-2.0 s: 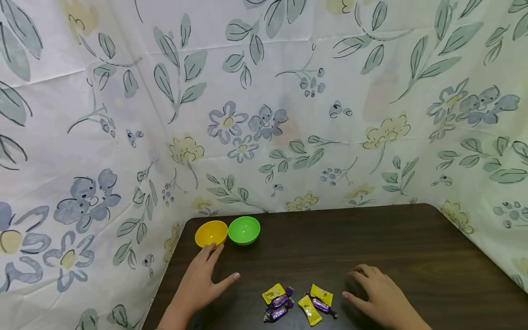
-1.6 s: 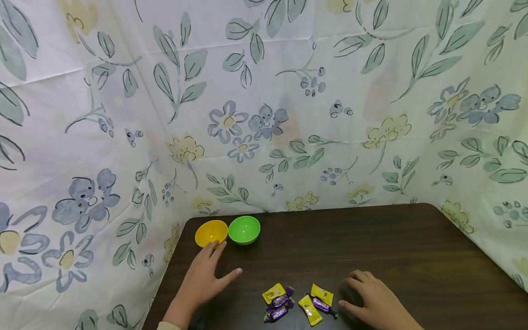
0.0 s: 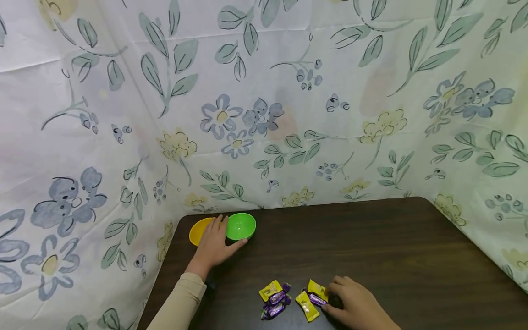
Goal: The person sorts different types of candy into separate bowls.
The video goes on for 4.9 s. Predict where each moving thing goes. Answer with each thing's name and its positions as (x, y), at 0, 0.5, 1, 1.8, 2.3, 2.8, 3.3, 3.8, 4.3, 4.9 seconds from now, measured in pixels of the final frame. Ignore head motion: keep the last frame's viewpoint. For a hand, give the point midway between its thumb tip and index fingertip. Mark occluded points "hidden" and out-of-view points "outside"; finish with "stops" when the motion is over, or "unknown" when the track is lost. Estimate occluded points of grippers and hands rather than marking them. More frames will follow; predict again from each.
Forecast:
purple wrapped candy: (318, 300) (318, 300) (317, 299) (317, 299) (318, 297) (322, 295) (320, 291) stops
right hand: (324, 310) (322, 312) (321, 312) (323, 310) (323, 307) (327, 303) (327, 300) (323, 297) (321, 297) (325, 297)

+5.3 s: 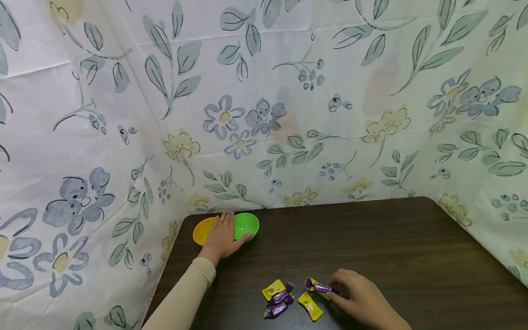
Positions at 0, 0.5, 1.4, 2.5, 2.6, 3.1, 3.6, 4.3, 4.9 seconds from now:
purple wrapped candy: (322, 288) (319, 285) (315, 269) (292, 239) (289, 235) (273, 227) (260, 228) (244, 229) (244, 229)
right hand: (328, 296) (325, 294) (321, 276) (297, 244) (294, 241) (277, 232) (264, 232) (259, 225) (275, 239)

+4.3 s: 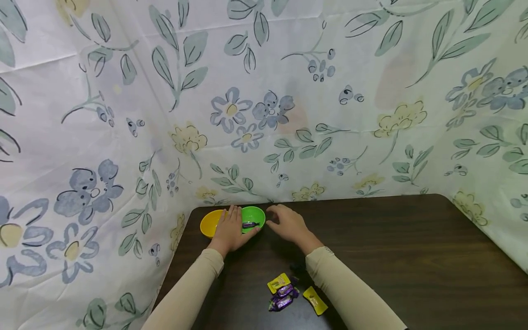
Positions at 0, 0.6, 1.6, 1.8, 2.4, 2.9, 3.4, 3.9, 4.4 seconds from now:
right hand: (266, 219) (281, 234) (296, 290) (293, 294) (288, 301) (287, 298) (289, 297) (289, 301) (288, 305)

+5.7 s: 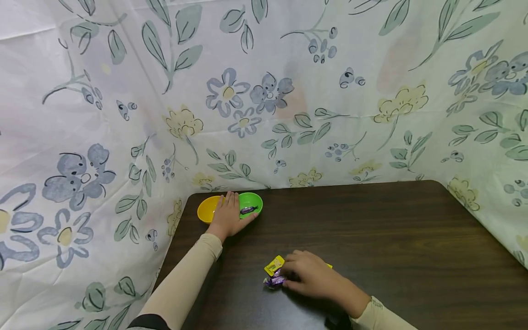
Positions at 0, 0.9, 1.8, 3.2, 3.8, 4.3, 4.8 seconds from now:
purple wrapped candy: (276, 280) (285, 255) (290, 230) (264, 207) (260, 208) (256, 208) (248, 209)
right hand: (281, 284) (288, 260) (293, 235) (267, 210) (263, 210) (260, 210) (262, 206)

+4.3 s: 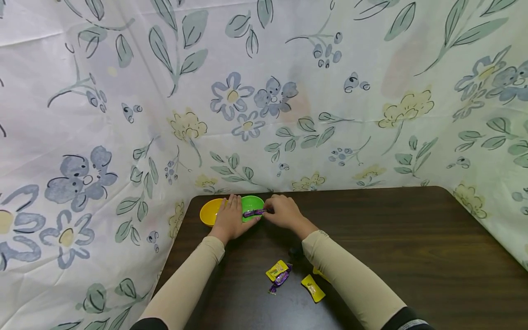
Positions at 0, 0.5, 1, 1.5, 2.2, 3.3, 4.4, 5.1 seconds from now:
right hand: (262, 213) (264, 210) (270, 217) (268, 224) (281, 255) (289, 281) stops

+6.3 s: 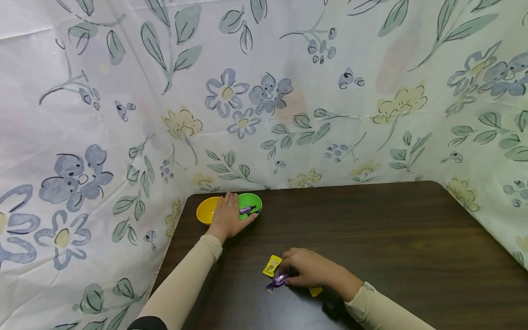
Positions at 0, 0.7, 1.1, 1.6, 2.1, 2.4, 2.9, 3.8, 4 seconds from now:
purple wrapped candy: (280, 280) (279, 273) (278, 268) (280, 254) (286, 242) (290, 233) (286, 219) (274, 204) (267, 202)
right hand: (281, 282) (281, 275) (282, 271) (284, 257) (290, 246) (294, 236) (290, 223) (275, 206) (270, 205)

